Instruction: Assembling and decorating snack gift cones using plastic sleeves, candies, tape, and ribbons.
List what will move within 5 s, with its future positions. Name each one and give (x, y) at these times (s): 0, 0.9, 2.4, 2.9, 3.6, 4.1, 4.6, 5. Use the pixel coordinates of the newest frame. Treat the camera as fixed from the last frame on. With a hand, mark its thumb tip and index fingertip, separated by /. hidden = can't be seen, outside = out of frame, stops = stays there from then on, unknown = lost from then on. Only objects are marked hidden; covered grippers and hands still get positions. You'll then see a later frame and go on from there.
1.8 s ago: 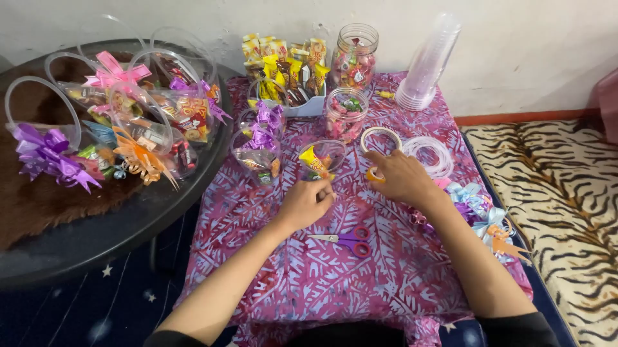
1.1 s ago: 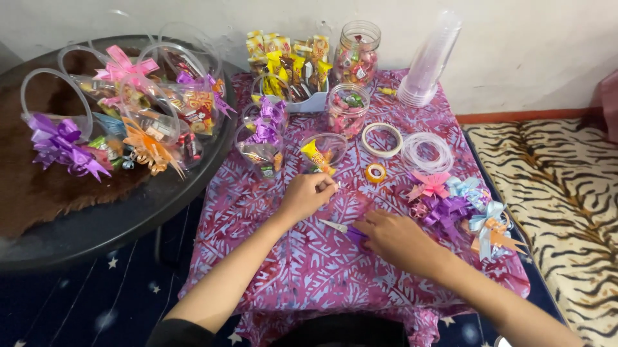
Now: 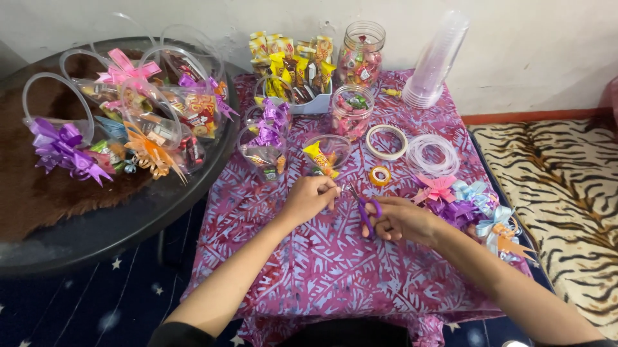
snack-filled clear cup with yellow packet: (325, 156) (325, 156) (325, 156) (325, 164) (328, 167) stops
left hand: (339, 191)/(340, 197) (336, 190)/(337, 193) (323, 169)/(310, 155) (323, 162)/(318, 143) (322, 161)/(321, 159) (323, 161)/(322, 160) (324, 163)/(316, 166) (324, 162)/(313, 168)
right hand: (365, 206)/(363, 214) (369, 224)/(366, 216) (343, 154)/(360, 103) (341, 162)/(352, 125) (342, 164)/(352, 129) (343, 163)/(347, 135) (342, 162)/(349, 136) (343, 159)/(354, 138)

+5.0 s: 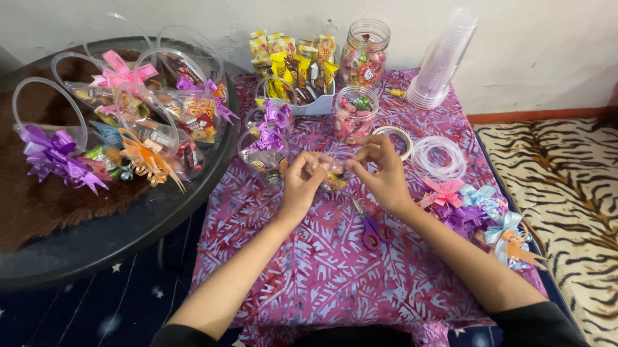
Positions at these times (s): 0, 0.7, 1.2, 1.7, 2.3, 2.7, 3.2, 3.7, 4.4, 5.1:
snack-filled clear cup with yellow packet: (332, 173) (331, 180) (328, 183) (331, 185) (330, 187) (329, 183) (335, 186) (336, 186) (338, 187) (341, 191)
left hand: (328, 166)/(317, 172) (320, 164)/(330, 165) (313, 160)/(329, 169) (318, 165)/(332, 171) (319, 170)/(332, 173) (317, 166)/(328, 172) (321, 167)/(329, 173) (324, 170)/(332, 174) (327, 172)/(333, 178) (325, 172)/(336, 178)
right hand: (348, 163)/(359, 141) (349, 174)/(351, 155) (347, 185)/(346, 165) (350, 188)/(353, 162) (347, 190)/(350, 166) (364, 155)/(359, 154) (344, 180)/(349, 172) (339, 183)/(345, 172) (335, 192)/(345, 174) (339, 181)/(340, 179)

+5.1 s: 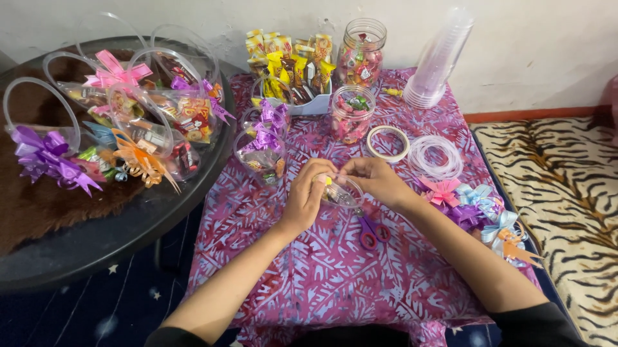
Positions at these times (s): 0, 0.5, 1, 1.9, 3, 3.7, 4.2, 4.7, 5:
snack-filled clear cup with yellow packet: (339, 191) (337, 198) (326, 179) (312, 163) (260, 184) stops
short stack of clear plastic cups: hidden hidden hidden hidden hidden (453, 39) (463, 24) (413, 86) (376, 132)
left hand: (322, 172)/(334, 178) (321, 175)/(334, 183) (309, 165)/(323, 169) (365, 201)/(351, 173) (350, 204)/(347, 193) (347, 194)/(353, 187) (347, 196)/(352, 190) (348, 187)/(353, 174) (332, 173)/(340, 165)
right hand: (337, 181)/(338, 179) (336, 192)/(339, 191) (355, 163)/(347, 164) (329, 168)/(328, 143) (281, 193)/(273, 160) (448, 23)/outside (464, 5)/outside unknown

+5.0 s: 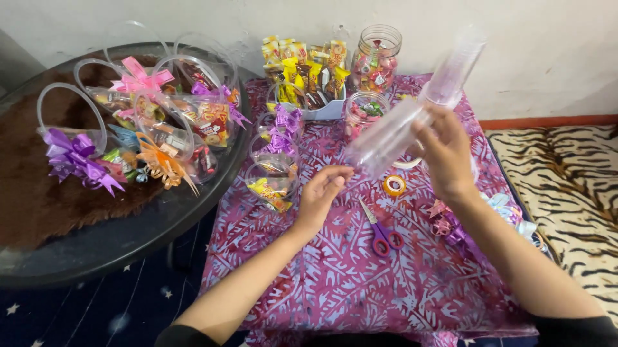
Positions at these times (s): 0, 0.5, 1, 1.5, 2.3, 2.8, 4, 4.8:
short stack of clear plastic cups: (388, 137) (376, 162) (381, 159) (457, 109) (478, 30) (471, 45) hidden hidden
empty clear plastic cup: hidden hidden (362, 171) (365, 164) (363, 170) (355, 187) (358, 184) (350, 180)
left hand: (343, 177)/(351, 169) (346, 182)/(347, 183) (345, 182)/(350, 190) (342, 178)/(348, 184) (330, 172)/(333, 176) (337, 177)/(337, 180) (361, 195)/(347, 158) (345, 187)/(339, 153)
right hand: (413, 119)/(421, 104) (370, 184)/(405, 136) (372, 176)/(412, 138) (438, 116)/(491, 100) (461, 49)/outside (449, 64)/(491, 18) (371, 209)/(371, 182) (381, 242)/(380, 221)

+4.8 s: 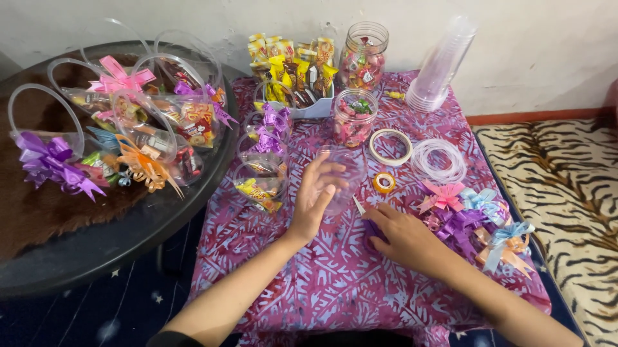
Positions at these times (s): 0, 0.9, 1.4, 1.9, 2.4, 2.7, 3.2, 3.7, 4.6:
purple-handled scissors: (370, 225) (368, 216) (372, 209) (391, 200) (391, 202) (390, 202) (390, 202) (391, 196) (394, 205)
empty clear plastic cup: (338, 179) (344, 183) (342, 183) (341, 188) (339, 192) (339, 193) (340, 193) (338, 186) (342, 192)
left hand: (333, 187)/(326, 152) (343, 193)/(335, 157) (339, 192)/(336, 158) (337, 199)/(339, 160) (336, 199)/(344, 163) (338, 200)/(346, 166) (337, 198)/(346, 167) (334, 195)/(339, 158) (335, 199)/(348, 169)
right hand: (371, 241)/(369, 220) (374, 227)/(363, 199) (378, 227)/(365, 196) (387, 220)/(373, 196) (394, 222)/(379, 198) (394, 221)/(379, 198) (394, 221)/(380, 196) (387, 212)/(377, 186) (396, 223)/(378, 204)

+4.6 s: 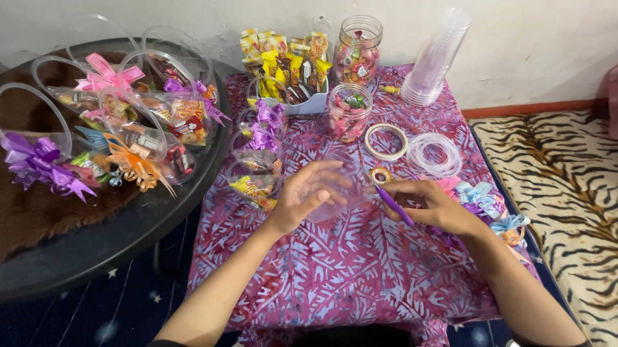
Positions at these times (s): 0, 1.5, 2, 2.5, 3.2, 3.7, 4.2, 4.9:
purple-handled scissors: (388, 200) (384, 198) (385, 198) (385, 199) (384, 199) (383, 183) (394, 167) (389, 183)
empty clear plastic cup: (336, 188) (338, 194) (339, 196) (340, 199) (342, 200) (335, 176) (348, 179) (332, 174)
left hand: (329, 195)/(342, 164) (331, 196)/(347, 169) (329, 197)/(348, 171) (330, 200)/(352, 178) (331, 204)/(356, 184) (317, 176)/(326, 141) (335, 190)/(349, 156) (335, 196)/(321, 147)
right hand: (391, 218)/(373, 199) (389, 217)/(375, 192) (391, 217)/(377, 192) (392, 219)/(379, 193) (393, 219)/(379, 195) (395, 207)/(361, 189) (400, 190)/(370, 166) (386, 201)/(372, 186)

